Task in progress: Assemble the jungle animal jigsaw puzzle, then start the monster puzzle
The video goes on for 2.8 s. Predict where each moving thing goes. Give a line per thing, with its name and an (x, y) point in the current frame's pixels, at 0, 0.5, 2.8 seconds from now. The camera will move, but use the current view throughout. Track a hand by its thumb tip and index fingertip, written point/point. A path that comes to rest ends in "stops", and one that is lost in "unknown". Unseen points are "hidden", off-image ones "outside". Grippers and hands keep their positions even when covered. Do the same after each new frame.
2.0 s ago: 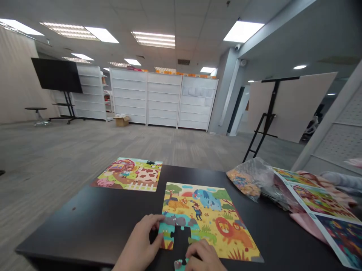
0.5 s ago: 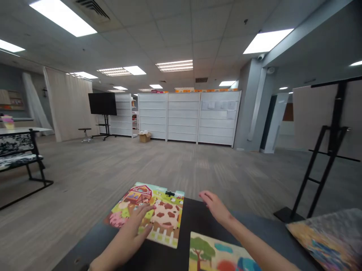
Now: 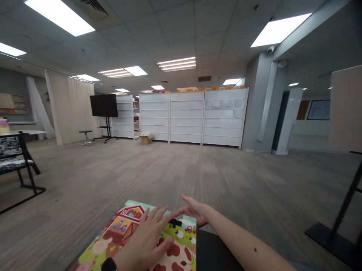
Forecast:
left hand: (170, 241)/(175, 217) (170, 258)/(175, 232) unknown
right hand: (183, 195)/(175, 218) (173, 210)/(170, 220) unknown

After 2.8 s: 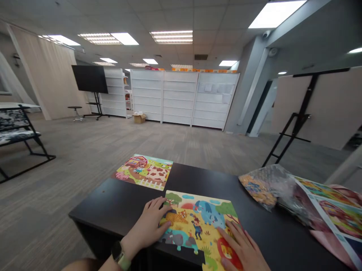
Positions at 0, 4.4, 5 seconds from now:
jungle animal jigsaw puzzle: (199, 224) (202, 208) (202, 208)
lime green puzzle piece: hidden outside (174, 224)
teal and green puzzle piece: hidden outside (201, 219)
teal and orange corner puzzle piece: hidden outside (215, 231)
left hand: (168, 223)/(174, 210) (175, 230)/(181, 227) (174, 225)/(174, 212)
right hand: (223, 257)/(218, 229) outside (200, 224)/(203, 222)

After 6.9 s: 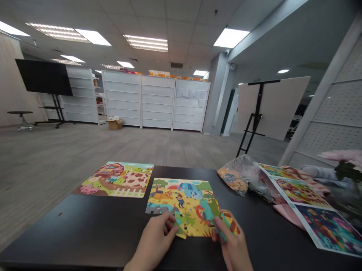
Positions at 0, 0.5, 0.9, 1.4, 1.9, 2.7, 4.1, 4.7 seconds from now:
teal and green puzzle piece: (210, 209) (207, 212) (202, 214) (149, 219) (150, 228) (164, 225) stops
teal and orange corner puzzle piece: (227, 223) (227, 224) (222, 225) (202, 228) (203, 232) (195, 231) (147, 218) (148, 224)
left hand: (176, 228)/(176, 225) (180, 240)/(186, 230) (181, 241)/(186, 222) (149, 214)/(155, 208) (148, 239)/(152, 218) (160, 236)/(168, 226) (144, 213)/(148, 209) (147, 235)/(156, 215)
right hand: (215, 217)/(219, 211) (216, 219)/(219, 213) (210, 220)/(212, 212) (194, 221)/(191, 221) (194, 224)/(192, 223) (189, 225)/(192, 222) (174, 231)/(166, 225) (172, 233)/(167, 230)

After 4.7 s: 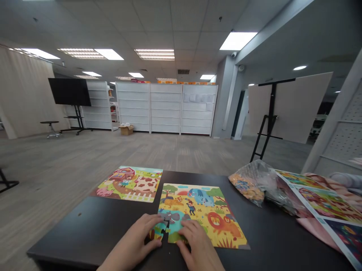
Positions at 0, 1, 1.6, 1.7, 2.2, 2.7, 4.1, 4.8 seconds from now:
jungle animal jigsaw puzzle: (196, 212) (198, 211) (186, 188) (186, 190) (187, 187) (184, 186) (183, 190) (183, 190)
clear plastic bag: (252, 181) (252, 181) (252, 181) (252, 181) (252, 181) (252, 181) (259, 192) (238, 221)
teal and orange corner puzzle piece: (157, 230) (168, 227) hidden hidden hidden hidden hidden hidden
pile of yellow-backed puzzle pieces: (247, 187) (247, 187) (247, 187) (247, 187) (247, 187) (247, 187) (255, 195) (226, 224)
left hand: (157, 242)/(165, 222) (168, 235)/(173, 223) (166, 217)/(168, 203) (173, 248)/(175, 222) (171, 213)/(174, 202) (161, 198)/(160, 186) (160, 198)/(163, 193) (237, 208)/(233, 202)
right hand: (182, 242)/(176, 238) (197, 244)/(190, 222) (200, 203)/(199, 189) (200, 200)/(199, 189) (198, 199)/(198, 188) (198, 199)/(197, 188) (254, 184)/(254, 185) (273, 217)/(264, 205)

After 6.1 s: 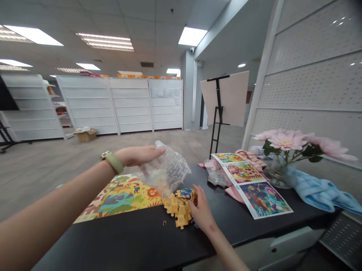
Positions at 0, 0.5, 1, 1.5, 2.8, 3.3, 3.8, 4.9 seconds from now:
clear plastic bag: (165, 170) (187, 176) (239, 139) (234, 158) (222, 160) stops
pile of yellow-backed puzzle pieces: (179, 206) (183, 211) (191, 202) (190, 203) (167, 204) (175, 202) stops
purple puzzle piece: hidden hidden hidden hidden hidden (134, 240) (134, 242) (71, 248)
left hand: (167, 150)/(165, 156) (174, 189)/(177, 181) (196, 224)/(189, 196) (192, 220)/(190, 199) (129, 243)/(137, 225) (96, 236)/(105, 229) (94, 262)/(109, 247) (126, 247)/(137, 214)
right hand: (193, 200)/(193, 186) (203, 177)/(208, 169) (248, 140)/(250, 137) (245, 170)/(237, 161) (184, 213)/(182, 198) (145, 261)/(135, 258) (143, 242)/(143, 235) (143, 249)/(144, 224)

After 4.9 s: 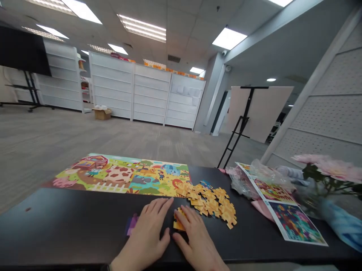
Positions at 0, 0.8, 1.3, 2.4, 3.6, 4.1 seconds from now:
light turquoise puzzle piece: hidden hidden (176, 212) (134, 214) stops
red and blue puzzle piece: hidden hidden hidden hidden (231, 223) (243, 209)
left hand: (163, 229)/(175, 202) (123, 212)/(130, 198) (132, 201)/(137, 201) (110, 216)/(123, 206) (162, 221)/(166, 206) (185, 226)/(191, 220)
right hand: (177, 236)/(175, 213) (192, 204)/(195, 193) (174, 208)/(177, 196) (142, 193)/(144, 190) (232, 231)/(228, 215) (246, 205)/(244, 199)

